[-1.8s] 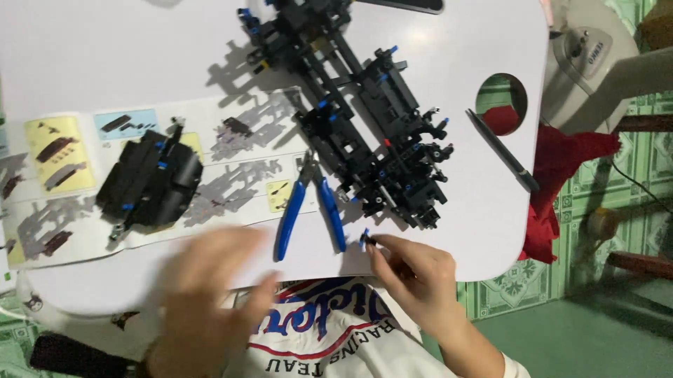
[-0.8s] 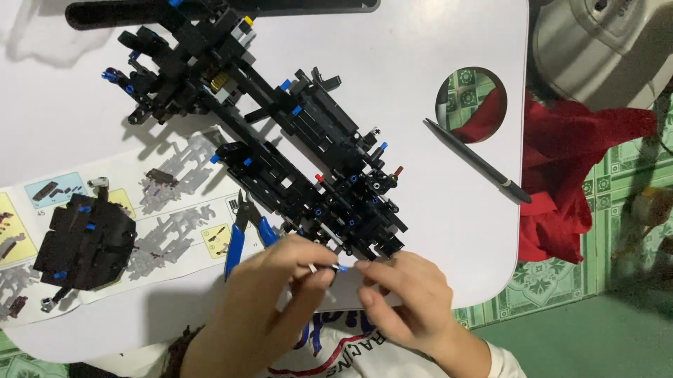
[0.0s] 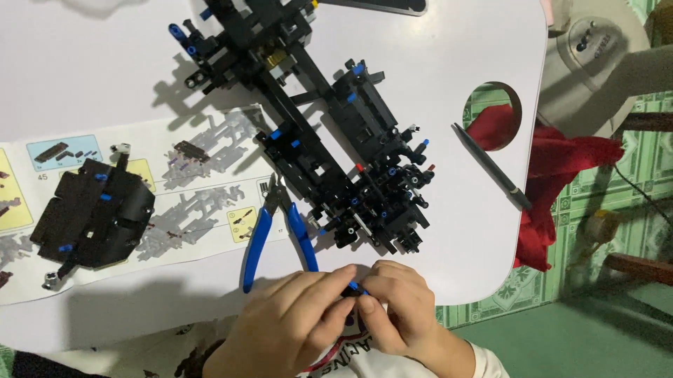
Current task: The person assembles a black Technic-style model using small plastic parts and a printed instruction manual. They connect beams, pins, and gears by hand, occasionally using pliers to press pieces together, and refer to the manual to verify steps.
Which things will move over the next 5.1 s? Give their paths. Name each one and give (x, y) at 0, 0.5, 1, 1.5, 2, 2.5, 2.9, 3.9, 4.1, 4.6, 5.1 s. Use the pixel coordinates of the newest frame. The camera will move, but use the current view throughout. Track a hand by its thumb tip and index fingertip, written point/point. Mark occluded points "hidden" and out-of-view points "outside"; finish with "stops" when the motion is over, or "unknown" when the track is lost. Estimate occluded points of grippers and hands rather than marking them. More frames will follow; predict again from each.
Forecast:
small black connector with blue pins: (353, 289) (337, 286) (343, 290) (357, 260) (373, 211) (374, 214) (377, 213) (377, 222) (377, 224) (378, 225) (374, 217)
left hand: (347, 302)/(351, 268) (331, 294)/(332, 263) (331, 294)/(336, 274) (351, 274)/(361, 249) (364, 207)/(380, 202) (358, 196)/(381, 199) (338, 200)/(367, 214) (388, 208)/(378, 221) (372, 208)/(379, 208) (373, 206)/(371, 219) (374, 219)/(368, 218)
right hand: (368, 301)/(361, 295) (345, 297)/(340, 295) (347, 299)/(347, 295) (387, 285)/(386, 278) (394, 239)/(405, 235) (398, 239)/(404, 235) (396, 239)/(403, 236) (398, 234)/(401, 234) (396, 240)/(399, 232) (391, 230)/(394, 225) (380, 231)/(396, 218)

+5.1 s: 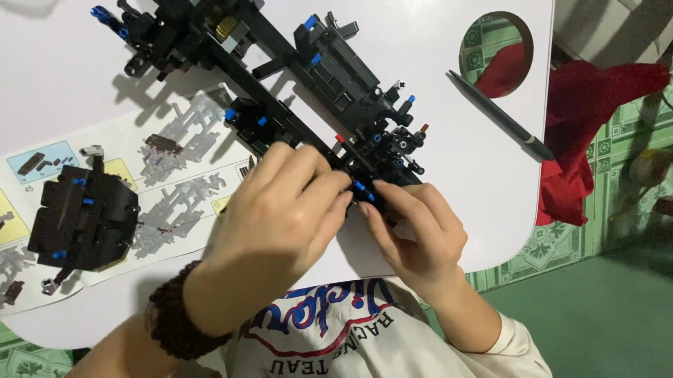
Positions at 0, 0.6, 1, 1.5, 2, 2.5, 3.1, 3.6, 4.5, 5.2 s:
black curved panel subassembly: (84, 220) (84, 220) (84, 220) (76, 228) (62, 275) (375, 234) (382, 209) (403, 204) (390, 230) (368, 229)
left hand: (349, 192)/(343, 192) (348, 187)/(361, 177) (313, 200)/(314, 214) (88, 279)/(16, 219) outside/(76, 249) (388, 284)/(346, 266) (366, 273)/(316, 194) (358, 273)/(350, 203) (373, 323)/(343, 247) (321, 285)/(310, 210)
right hand: (367, 204)/(382, 188) (363, 197)/(370, 184) (365, 198)/(367, 184) (374, 218)/(378, 209) (351, 248)/(345, 247) (412, 281)/(432, 234) (438, 207)/(412, 196) (473, 181)/(461, 218) (431, 214)/(437, 257) (416, 217)/(428, 282)

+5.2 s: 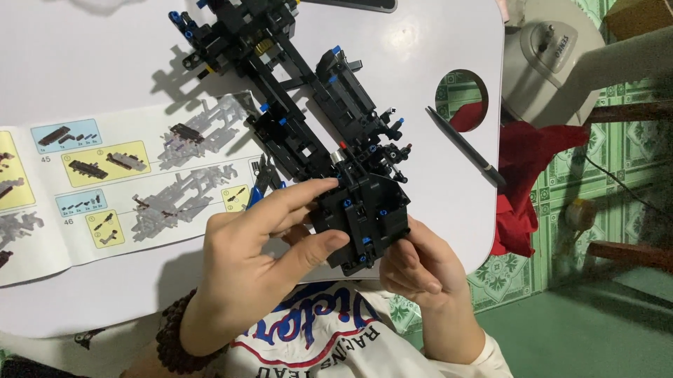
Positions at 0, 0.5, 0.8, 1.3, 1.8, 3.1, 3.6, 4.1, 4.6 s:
black curved panel subassembly: (363, 220) (359, 221) (354, 221) (354, 219) (355, 220) (360, 184) (372, 180) (390, 180) (388, 185)
left hand: (336, 240)/(328, 184) (346, 243)/(328, 185) (345, 242)/(322, 180) (332, 237)/(327, 180) (336, 236)/(327, 181) (336, 229)/(351, 162) (376, 223)/(370, 155) (384, 217)/(388, 156) (388, 221)/(398, 166)
right hand: (401, 218)/(412, 268) (394, 222)/(407, 268) (389, 224)/(403, 269) (387, 221)/(400, 266) (388, 223)/(399, 267) (396, 193)/(382, 199) (414, 190)/(402, 192) (416, 203)/(428, 183) (410, 207)/(419, 183)

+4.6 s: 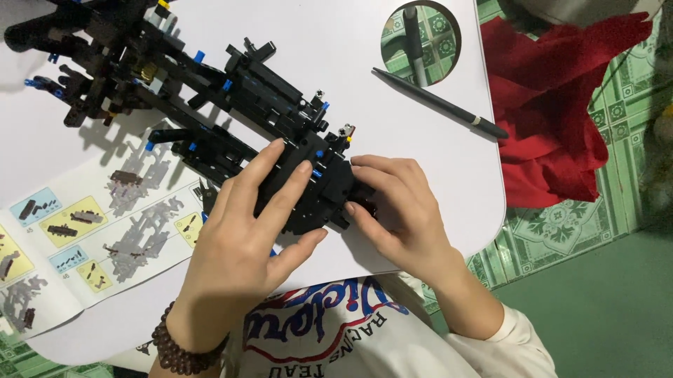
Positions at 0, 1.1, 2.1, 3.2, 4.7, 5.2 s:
black Technic model chassis: (208, 118) (208, 118) (196, 157) (192, 201) (157, 227) (157, 228)
black curved panel subassembly: (312, 187) (307, 187) (295, 202) (231, 241) (139, 302) (131, 304)
left hand: (323, 227)/(308, 167) (319, 241)/(264, 166) (244, 244)/(136, 156) (205, 368)/(251, 246) outside/(210, 271) outside/(207, 270)
right hand: (351, 203)/(354, 174) (327, 229)/(338, 172) (307, 231)/(293, 174) (246, 259)/(208, 216) (174, 362)/(101, 267) (128, 377)/(119, 252)

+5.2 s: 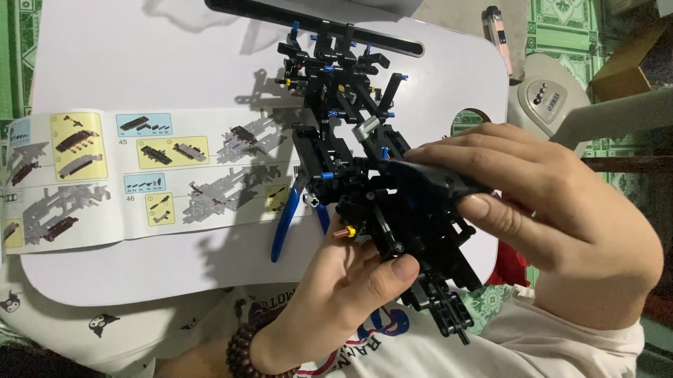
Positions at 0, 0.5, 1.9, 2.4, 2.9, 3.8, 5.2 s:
black Technic model chassis: (357, 163) (362, 163) (352, 179) (334, 163) (337, 161) (340, 153) (335, 155)
black curved panel subassembly: (423, 183) (426, 154) (433, 153) (471, 157) (430, 166) (424, 171) (424, 171)
left hand: (407, 260)/(400, 199) (405, 261)/(390, 236) (374, 291)/(355, 300) (359, 280)/(349, 294) (344, 279)/(313, 306) (345, 250)/(348, 219) (354, 255)/(349, 223)
right hand: (470, 206)/(415, 153) (487, 168)/(452, 130) (495, 163)/(457, 132) (512, 159)/(492, 147) (461, 159)/(450, 150) (421, 232)/(424, 211) (396, 246)/(394, 231)

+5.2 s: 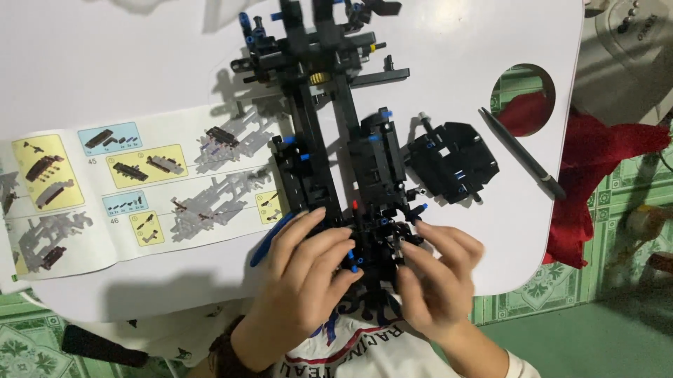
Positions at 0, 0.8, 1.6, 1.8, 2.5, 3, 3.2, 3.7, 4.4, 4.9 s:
black Technic model chassis: (334, 152) (162, 153) (194, 119) stops
black curved panel subassembly: (452, 162) (452, 162) (452, 162) (452, 162) (452, 162) (452, 162) (452, 162) (452, 162) (454, 164) (403, 169)
small black connector with blue pins: (351, 259) hidden (202, 237) (200, 233) (191, 228) (193, 220) (200, 220) (74, 206) (122, 245) (129, 225)
left hand: (359, 276)/(351, 241) (171, 306)/(151, 263) (218, 239)/(188, 217) (194, 240)/(189, 210) (182, 224)/(201, 207) (187, 208)/(199, 211) (194, 200)/(201, 207) (73, 210)/(70, 202) (126, 249)/(110, 232) (132, 225)/(123, 236)
right hand: (410, 266)/(408, 248) (381, 263)/(372, 262) (222, 236)/(197, 230) (214, 238)/(195, 221) (202, 238)/(190, 224) (200, 231)/(200, 227) (198, 235)/(199, 226) (324, 233)/(314, 224) (470, 177)/(492, 163) (430, 194)/(448, 170)

